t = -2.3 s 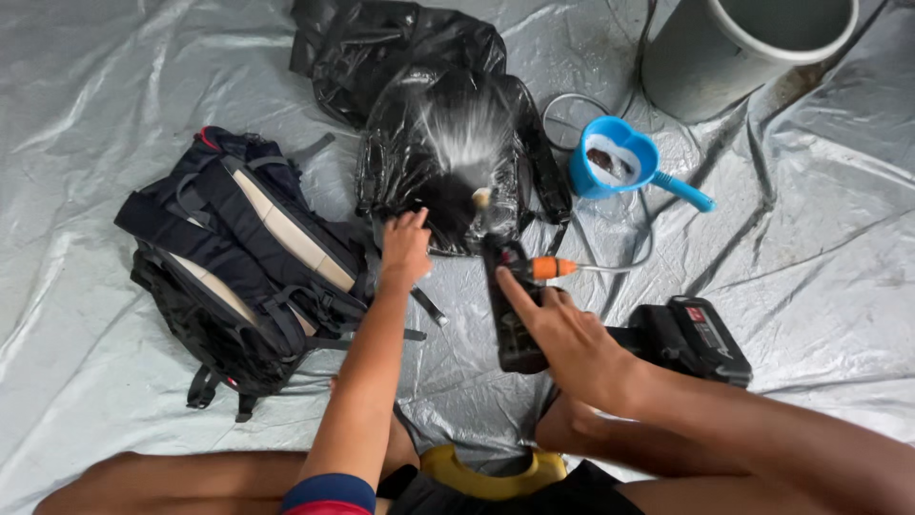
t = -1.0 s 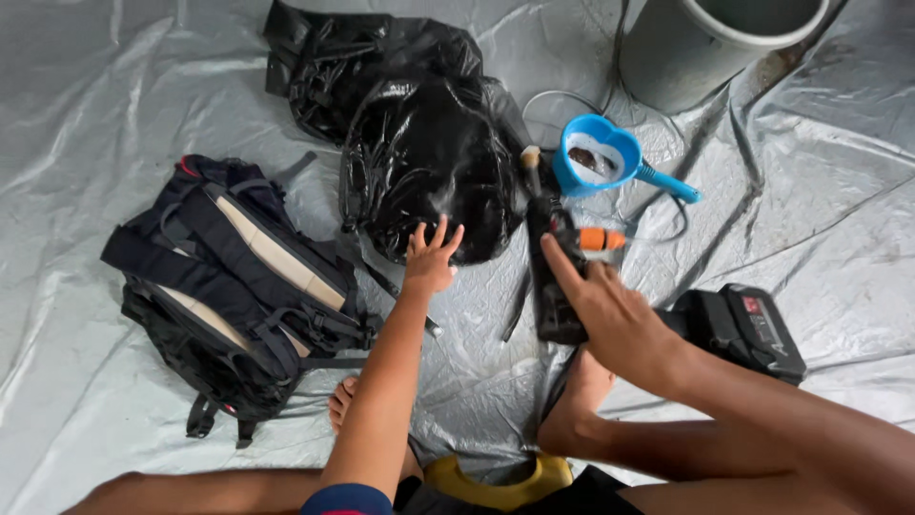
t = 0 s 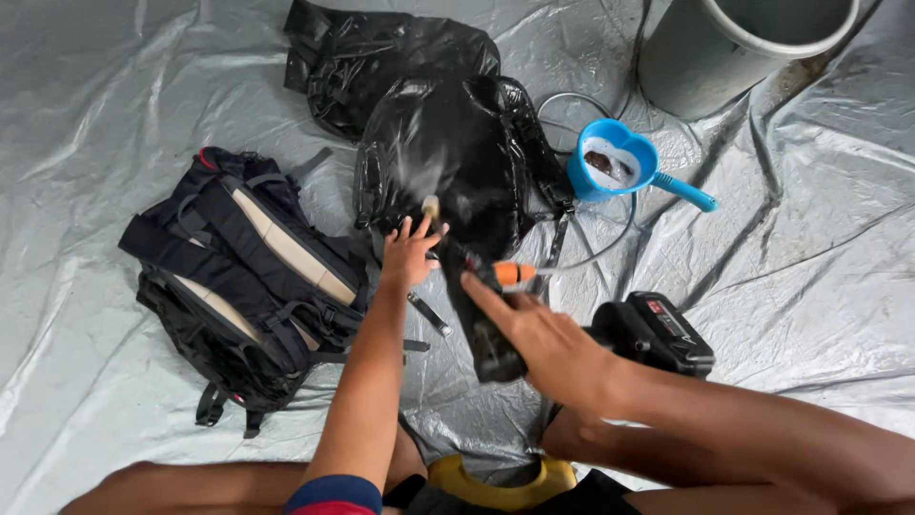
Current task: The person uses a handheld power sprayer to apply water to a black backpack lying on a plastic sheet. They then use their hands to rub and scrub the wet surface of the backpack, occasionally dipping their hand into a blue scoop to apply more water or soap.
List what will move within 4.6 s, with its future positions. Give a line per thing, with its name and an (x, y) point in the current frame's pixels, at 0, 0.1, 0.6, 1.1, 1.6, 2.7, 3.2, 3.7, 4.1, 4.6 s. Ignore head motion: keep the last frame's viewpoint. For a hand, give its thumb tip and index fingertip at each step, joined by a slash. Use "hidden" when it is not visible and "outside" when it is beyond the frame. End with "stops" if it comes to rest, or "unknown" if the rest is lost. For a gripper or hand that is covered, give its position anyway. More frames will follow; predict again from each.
cordless power sprayer: (497, 320) (493, 340) (506, 331) (515, 318) (499, 281) (520, 316) (548, 274) (590, 263) (599, 266) (602, 254)
left hand: (437, 264)/(447, 229) (430, 263)/(445, 223) (436, 266)/(432, 235) (417, 267)/(419, 230) (420, 269)/(418, 230) (421, 269)/(418, 229) (450, 273)/(446, 228) (448, 275)/(449, 231) stops
right hand: (540, 340)/(466, 267) (550, 363)/(462, 294) (543, 355)/(470, 283) (546, 354)/(493, 284) (526, 311)/(478, 242) (554, 346)/(494, 283) (566, 297)/(531, 242) (607, 280)/(579, 252) (620, 290)/(580, 256) (542, 235)/(537, 209)

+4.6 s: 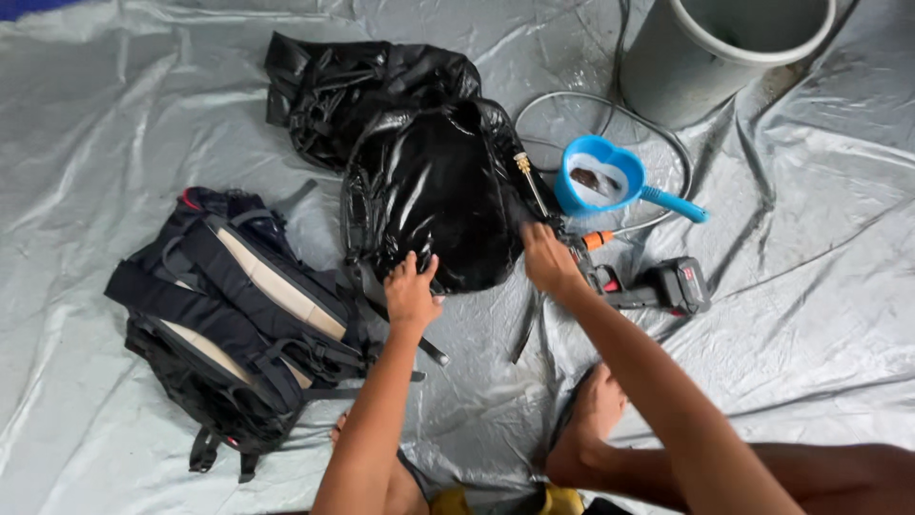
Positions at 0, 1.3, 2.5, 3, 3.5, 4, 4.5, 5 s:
glossy black backpack: (435, 197) (429, 199) (444, 204) (437, 133) (445, 199) (436, 210) (440, 212) (443, 216)
left hand: (440, 299)/(435, 260) (481, 291)/(480, 246) (453, 254)/(440, 226) (450, 152)/(444, 148) (463, 254)/(443, 219) (445, 267)/(421, 225) (458, 282)/(451, 257) (478, 283)/(477, 250)
right hand: (530, 253)/(524, 227) (483, 211)/(494, 197) (499, 240)/(524, 220) (448, 210)/(444, 185) (478, 227)/(496, 196) (453, 268)/(458, 221) (488, 292)/(477, 260) (589, 322)/(598, 261)

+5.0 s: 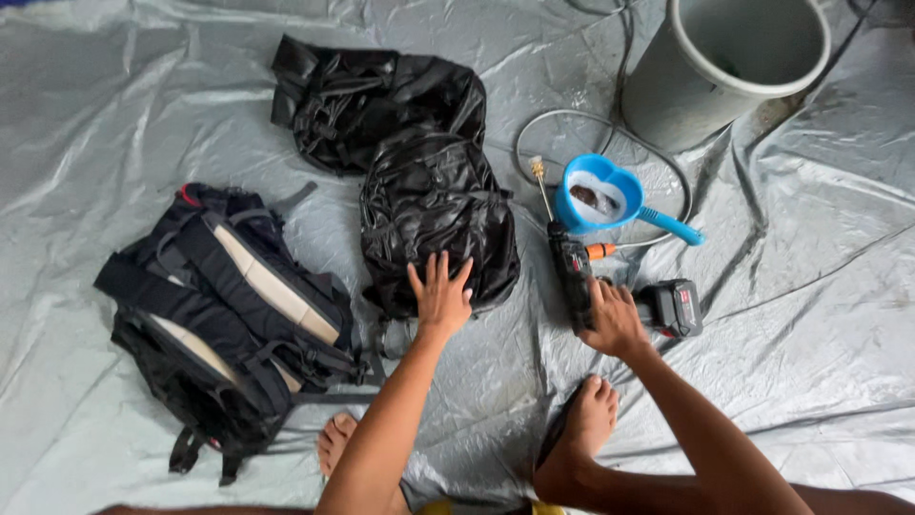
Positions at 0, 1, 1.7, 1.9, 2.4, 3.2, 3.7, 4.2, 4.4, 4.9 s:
cordless power sprayer: (582, 286) (490, 298) (449, 325) (454, 343) (453, 346) (470, 313) (439, 328) (433, 336) (430, 346) (434, 402)
left hand: (469, 292)/(470, 259) (439, 306)/(424, 249) (416, 293)/(410, 239) (412, 287)/(399, 250) (399, 285)/(400, 242) (402, 279)/(397, 246) (398, 280)/(398, 246) (397, 282)/(395, 243) (398, 279)/(398, 245) (390, 271)/(396, 235)
right hand: (578, 335)/(589, 274) (516, 336)/(478, 256) (492, 351)/(434, 282) (514, 374)/(436, 296) (504, 371)/(436, 298) (510, 343)/(457, 274) (479, 360)/(424, 290) (476, 367)/(427, 289) (477, 381)/(425, 300) (496, 437)/(418, 353)

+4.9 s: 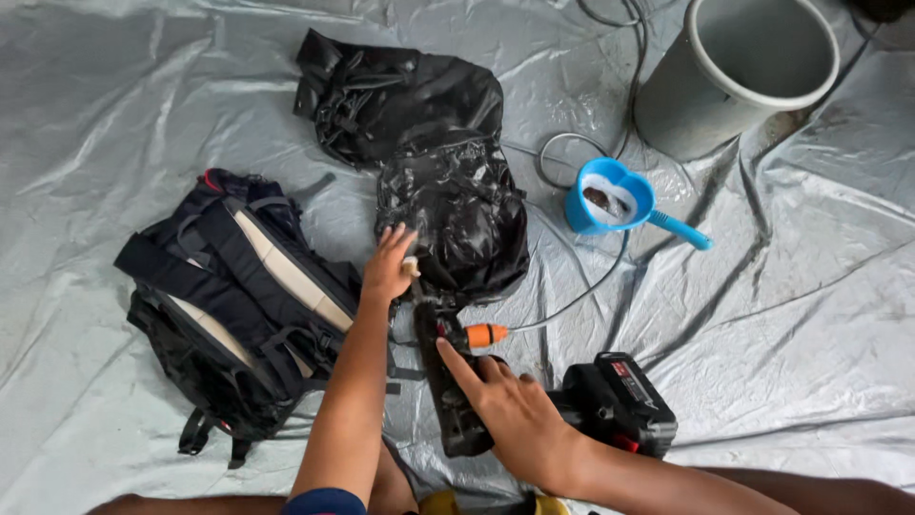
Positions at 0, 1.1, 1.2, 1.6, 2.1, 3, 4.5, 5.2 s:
cordless power sprayer: (460, 386) (484, 284) (483, 255) (492, 264) (523, 286) (531, 322) (487, 319) (460, 311)
left hand: (409, 266)/(416, 231) (444, 274)/(435, 216) (445, 270)/(434, 210) (458, 284)/(446, 215) (457, 271)/(453, 210) (484, 275)/(469, 220) (425, 257)/(425, 235) (417, 251)/(405, 220)
right hand: (516, 426)/(444, 340) (514, 307)/(470, 244) (517, 290)/(479, 217) (521, 292)/(484, 227) (558, 317)/(510, 247) (577, 362)/(517, 282) (537, 352)/(471, 270) (496, 339)/(444, 275)

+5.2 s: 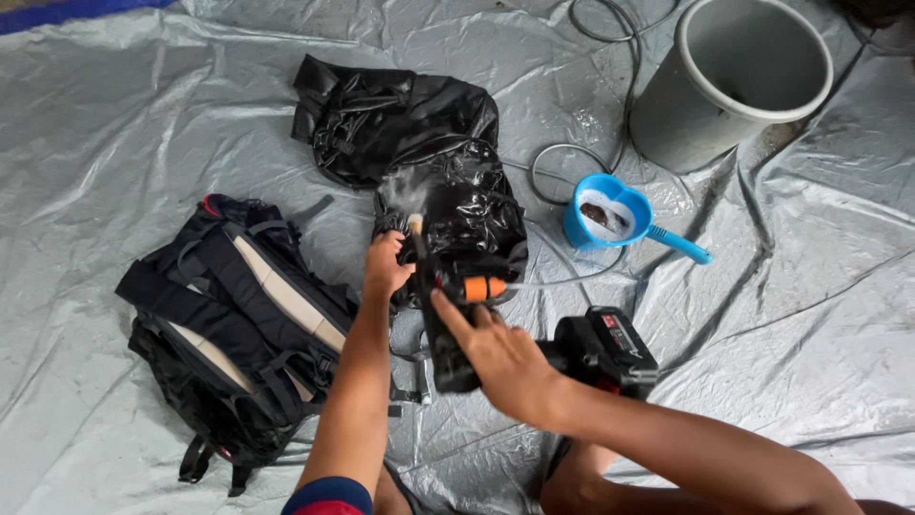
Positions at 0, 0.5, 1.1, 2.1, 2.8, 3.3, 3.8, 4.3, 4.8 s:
cordless power sprayer: (456, 332) (463, 277) (515, 261) (504, 363) (496, 289) (550, 279) (575, 295) stops
left hand: (416, 268)/(404, 237) (414, 264)/(402, 233) (419, 270)/(427, 240) (415, 272)/(428, 244) (419, 268)/(428, 238) (420, 271)/(429, 238) (419, 272)/(428, 239) (429, 272)/(423, 261) (434, 253)/(414, 215)
right hand: (492, 359)/(438, 296) (497, 310)/(453, 239) (543, 292)/(506, 221) (556, 386)/(480, 320) (524, 317)/(487, 259) (566, 296)/(539, 259) (588, 309)/(567, 283) (561, 324)/(565, 298) (465, 253)/(495, 214)

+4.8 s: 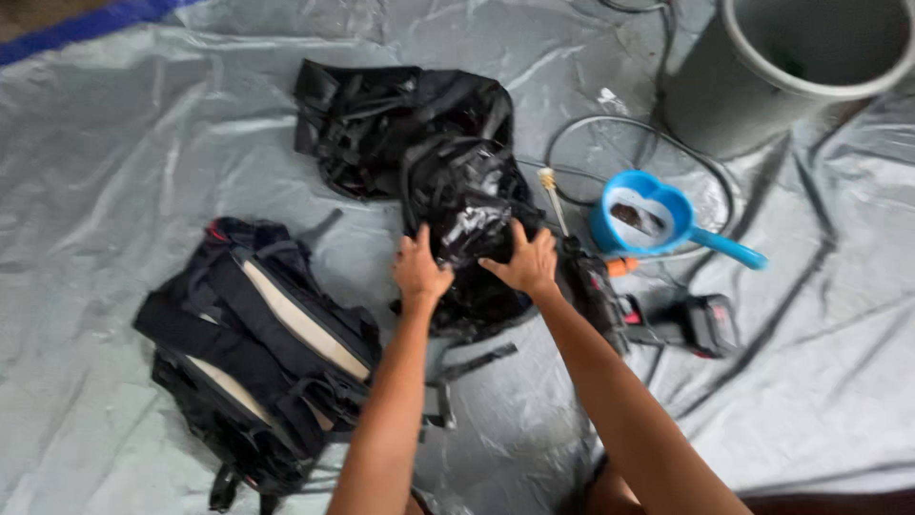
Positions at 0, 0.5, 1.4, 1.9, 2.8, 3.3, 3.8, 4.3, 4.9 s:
glossy black backpack: (472, 236) (474, 236) (462, 248) (377, 282) (256, 370) (267, 363) stops
black backpack with wide straps: (403, 120) (403, 120) (403, 120) (403, 120) (403, 120) (403, 120) (403, 120) (408, 138) (446, 219)
left hand: (448, 267)/(425, 226) (449, 242)/(440, 215) (428, 258)/(432, 241) (328, 288)/(326, 259) (263, 362)/(219, 359) (280, 345)/(249, 334) (384, 256)/(372, 232) (424, 219)/(416, 184) (452, 277)/(419, 259)
right hand: (481, 266)/(512, 220) (479, 255)/(509, 200) (490, 249)/(491, 218) (394, 236)/(384, 209) (273, 350)/(227, 302) (274, 345)/(255, 303) (418, 243)/(407, 214) (454, 211)/(453, 186) (441, 343)/(444, 308)

